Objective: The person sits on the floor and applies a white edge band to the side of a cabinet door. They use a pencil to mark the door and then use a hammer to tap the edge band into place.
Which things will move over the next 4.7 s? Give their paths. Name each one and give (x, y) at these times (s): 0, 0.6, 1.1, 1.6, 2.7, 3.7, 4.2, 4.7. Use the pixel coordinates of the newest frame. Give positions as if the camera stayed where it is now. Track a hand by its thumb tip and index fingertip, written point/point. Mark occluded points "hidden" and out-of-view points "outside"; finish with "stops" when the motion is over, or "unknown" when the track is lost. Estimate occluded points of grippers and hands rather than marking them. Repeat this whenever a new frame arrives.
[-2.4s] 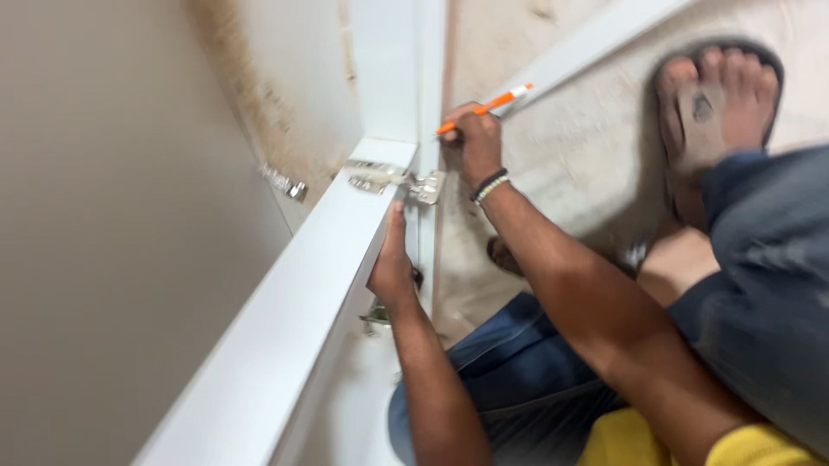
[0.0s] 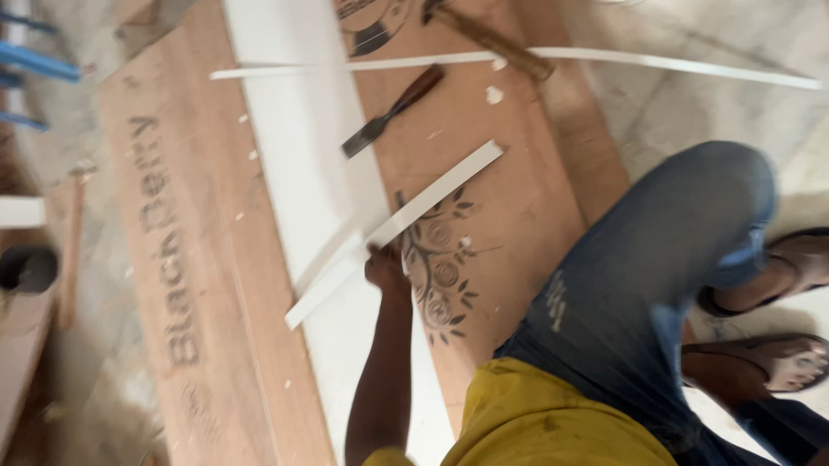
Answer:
short white edge band strip: (392, 229) (396, 223) (406, 211) (397, 218) (387, 230) stops
wooden-handled hammer: (484, 38) (484, 38) (471, 48) (462, 74) (588, 115) (587, 118) (582, 125) (636, 105)
chisel with dark brown handle: (392, 111) (392, 111) (392, 111) (392, 111) (509, 62) (510, 86) (510, 92) (497, 104)
left hand: (370, 242)/(384, 244) (463, 155)/(438, 140) (465, 149)/(439, 139) (463, 149)/(440, 140) (535, 69)/(528, 70) (538, 78)/(523, 102) (534, 85)/(518, 109) (522, 100)/(490, 117)
right hand: (779, 237)/(788, 216) (719, 96)/(729, 48) (514, 98)/(530, 72) (498, 159)/(485, 164) (576, 205)/(559, 204) (572, 207)/(553, 202) (564, 219)/(549, 211) (606, 194)/(616, 138)

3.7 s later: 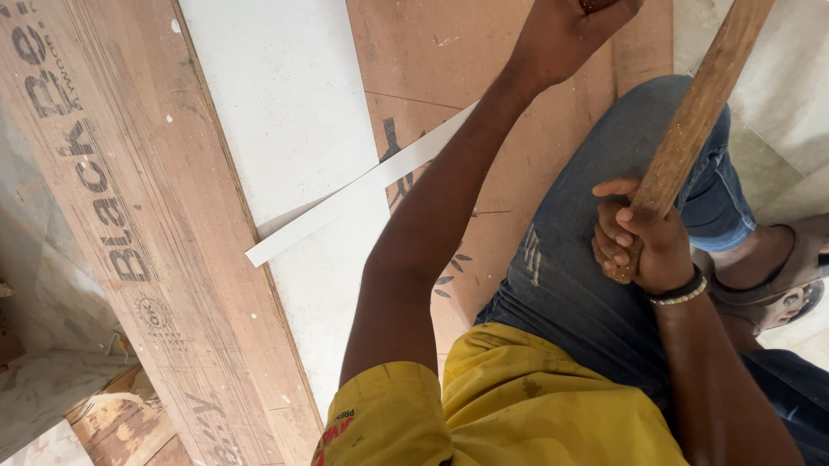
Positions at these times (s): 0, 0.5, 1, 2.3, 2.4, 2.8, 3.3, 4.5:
short white edge band strip: (376, 181) (376, 181) (376, 181) (376, 181) (376, 181) (376, 181) (376, 181) (320, 262)
wooden-handled hammer: (702, 104) (686, 108) outside (794, 152) outside (804, 128) outside (477, 107)
chisel with dark brown handle: (593, 4) (590, 17) (569, 38) (562, 45) (560, 45) (559, 42) (540, 45) (367, 120)
left hand: outside/(599, 30) (627, 8)/(590, 41) (604, 35)/(549, 53) (594, 48)/(573, 67) (594, 48)/(572, 70) (593, 46)/(571, 67) (583, 45)/(561, 68) (424, 179)/(414, 180)
right hand: (625, 209)/(601, 194) (610, 219)/(591, 200) (701, 244)/(747, 164) (729, 252)/(762, 194) (739, 251)/(774, 213) (740, 247)/(778, 174) (736, 220)/(771, 174) (496, 170)/(509, 120)

